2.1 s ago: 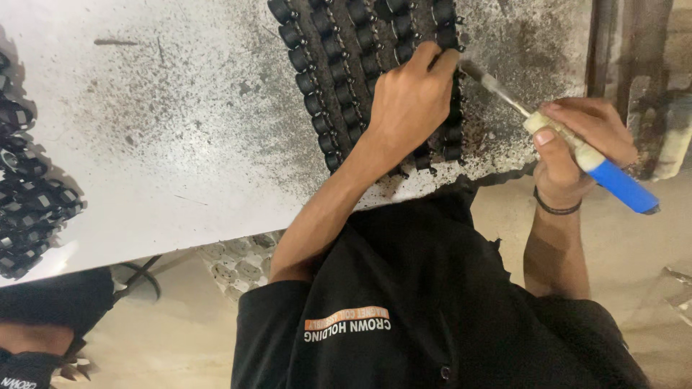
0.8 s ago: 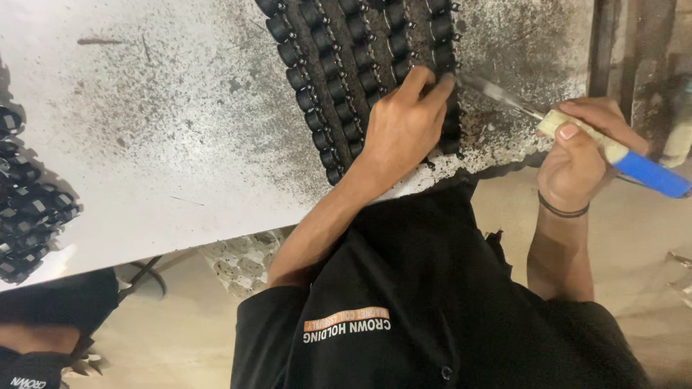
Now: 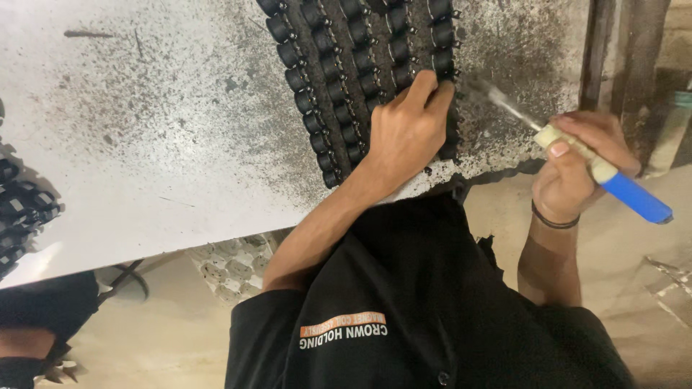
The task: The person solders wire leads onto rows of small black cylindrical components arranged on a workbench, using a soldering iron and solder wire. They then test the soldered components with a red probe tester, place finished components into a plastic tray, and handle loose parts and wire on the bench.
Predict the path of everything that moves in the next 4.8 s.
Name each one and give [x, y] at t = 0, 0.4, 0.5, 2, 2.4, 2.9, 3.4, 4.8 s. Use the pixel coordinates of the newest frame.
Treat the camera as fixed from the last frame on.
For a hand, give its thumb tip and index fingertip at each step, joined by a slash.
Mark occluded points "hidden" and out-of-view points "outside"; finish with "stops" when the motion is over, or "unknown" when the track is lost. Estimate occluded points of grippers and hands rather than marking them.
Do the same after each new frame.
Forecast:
soldering iron with cream and blue handle: [584, 158] [566, 172] [590, 171] [572, 198] [564, 202] [582, 234] [540, 236] [546, 270]
left hand: [437, 103]/[447, 88] [437, 101]/[446, 86] [440, 104]/[442, 92] [431, 140]/[442, 123] [430, 140]/[443, 120] [424, 165]/[427, 153] [423, 173]/[435, 159] [412, 203]/[419, 193]
right hand: [558, 143]/[587, 131] [538, 161]/[550, 140] [565, 158]/[582, 140] [546, 184]/[555, 166] [539, 189]/[548, 172] [553, 217]/[559, 202] [516, 221]/[520, 202] [523, 252]/[530, 234]

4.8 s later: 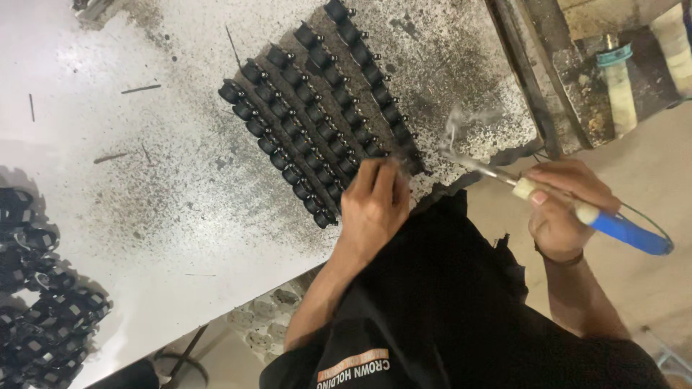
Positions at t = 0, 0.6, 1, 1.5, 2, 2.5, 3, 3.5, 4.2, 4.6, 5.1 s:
soldering iron with cream and blue handle: [568, 204] [522, 193] [553, 189] [538, 171] [550, 122] [553, 128] [546, 141] [554, 142] [564, 135] [562, 137] [566, 150]
left hand: [400, 177]/[402, 162] [397, 167]/[400, 142] [390, 171]/[393, 148] [395, 147]/[398, 130] [411, 109]/[414, 85] [411, 105]/[416, 82] [405, 115]/[412, 93] [407, 113]/[415, 90] [426, 125]/[430, 110] [431, 125]/[434, 107] [436, 119]/[441, 103]
right hand: [534, 192]/[536, 172] [487, 181]/[496, 160] [522, 171]/[524, 165] [512, 157]/[510, 141] [516, 109]/[512, 95] [513, 110]/[514, 96] [509, 117]/[510, 106] [513, 125]/[517, 109] [538, 121]/[539, 123] [534, 118]/[532, 109] [539, 124]/[537, 112]

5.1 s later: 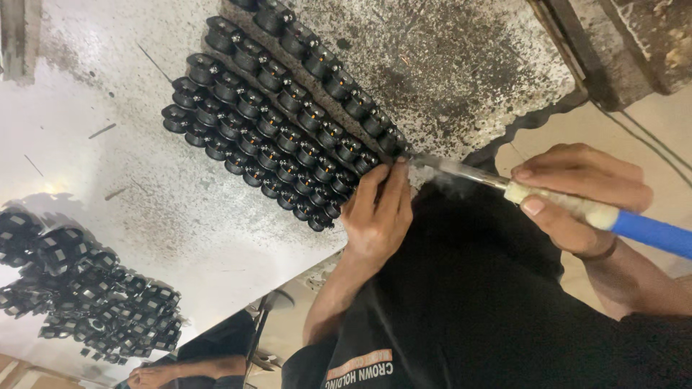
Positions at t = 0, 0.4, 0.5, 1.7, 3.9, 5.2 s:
soldering iron with cream and blue handle: [573, 207] [593, 205] [586, 209] [567, 242] outside outside
left hand: [402, 177]/[402, 165] [396, 178]/[393, 169] [398, 181]/[397, 169] [392, 187]/[392, 179] [206, 273]/[200, 266] outside/[504, 388]
right hand: [526, 194]/[527, 172] [526, 197]/[526, 178] [521, 207]/[523, 186] [507, 249]/[510, 222] unknown

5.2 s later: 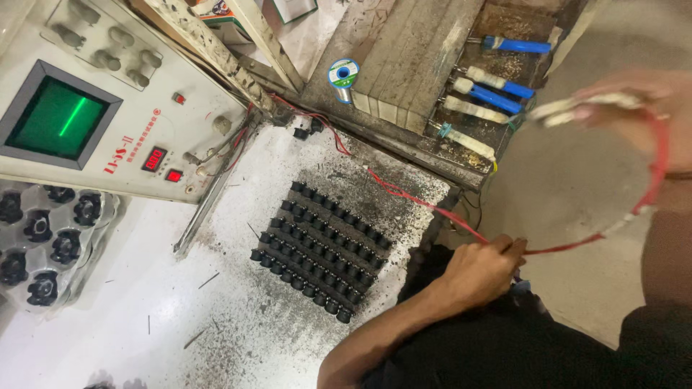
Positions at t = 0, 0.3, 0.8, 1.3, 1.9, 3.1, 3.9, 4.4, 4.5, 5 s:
two-pin test probe with red cable: [578, 106] [434, 187] [425, 190] [416, 192] [401, 185] [363, 162] [345, 150] [334, 140] [329, 139] [327, 148]
left hand: [525, 265]/[524, 250] [417, 313]/[413, 289] [267, 337]/[261, 336] [275, 343]/[266, 342] [278, 344]/[273, 349] [273, 340]/[274, 340] [271, 347]/[272, 346] [275, 342]/[274, 348] [275, 343]/[276, 351] [266, 346]/[263, 348]
right hand: [566, 121]/[559, 106] [434, 185]/[416, 184] [453, 171]/[442, 164] [415, 206]/[408, 202] [405, 197]/[397, 191] [363, 171]/[357, 166] [345, 161]/[339, 154] [334, 152]/[329, 146] [329, 150]/[324, 145] [325, 161]/[320, 155]

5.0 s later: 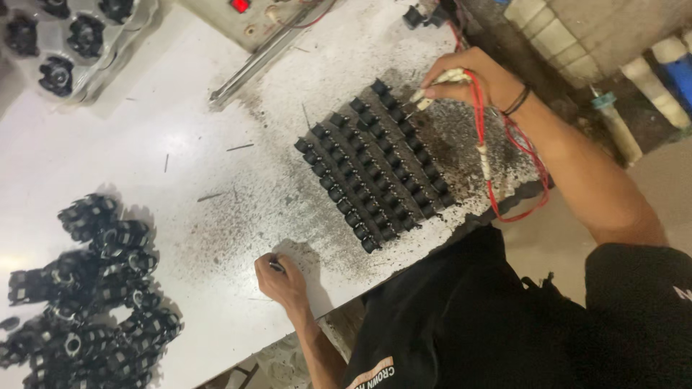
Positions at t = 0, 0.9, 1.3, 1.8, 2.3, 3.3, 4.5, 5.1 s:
two-pin test probe with red cable: [440, 82] [425, 61] [418, 51] [391, 66] [404, 82] [429, 129] [446, 168] [451, 182]
right hand: [429, 98]/[425, 87] [418, 74]/[417, 67] [407, 63]/[406, 54] [383, 79]/[382, 70] [398, 95]/[398, 84] [426, 140]/[422, 128] [443, 181]/[439, 172] [448, 195]/[444, 187]

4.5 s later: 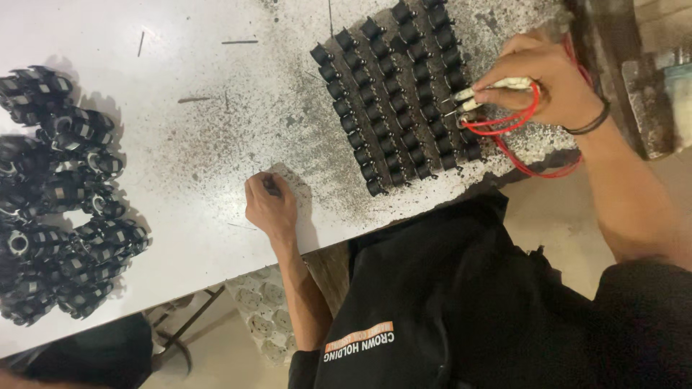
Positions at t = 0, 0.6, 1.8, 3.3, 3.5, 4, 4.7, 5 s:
two-pin test probe with red cable: [492, 89] [492, 108] [501, 156] [453, 157] [459, 149] [445, 117] [425, 93] [428, 68]
small dark coil of solder wire: [270, 186] [270, 186] [274, 198] [266, 197] [267, 201] [261, 197] stops
left hand: [275, 175]/[271, 180] [275, 176]/[271, 179] [279, 186]/[274, 190] [270, 186]/[263, 187] [272, 193]/[266, 196] [267, 189]/[259, 191] [266, 186]/[258, 189] [263, 184]/[257, 187]
right hand: [483, 105]/[482, 92] [482, 124]/[481, 113] [494, 168]/[493, 157] [442, 173]/[438, 162] [452, 165]/[449, 156] [436, 134]/[436, 123] [415, 106]/[414, 94] [417, 87]/[416, 74]

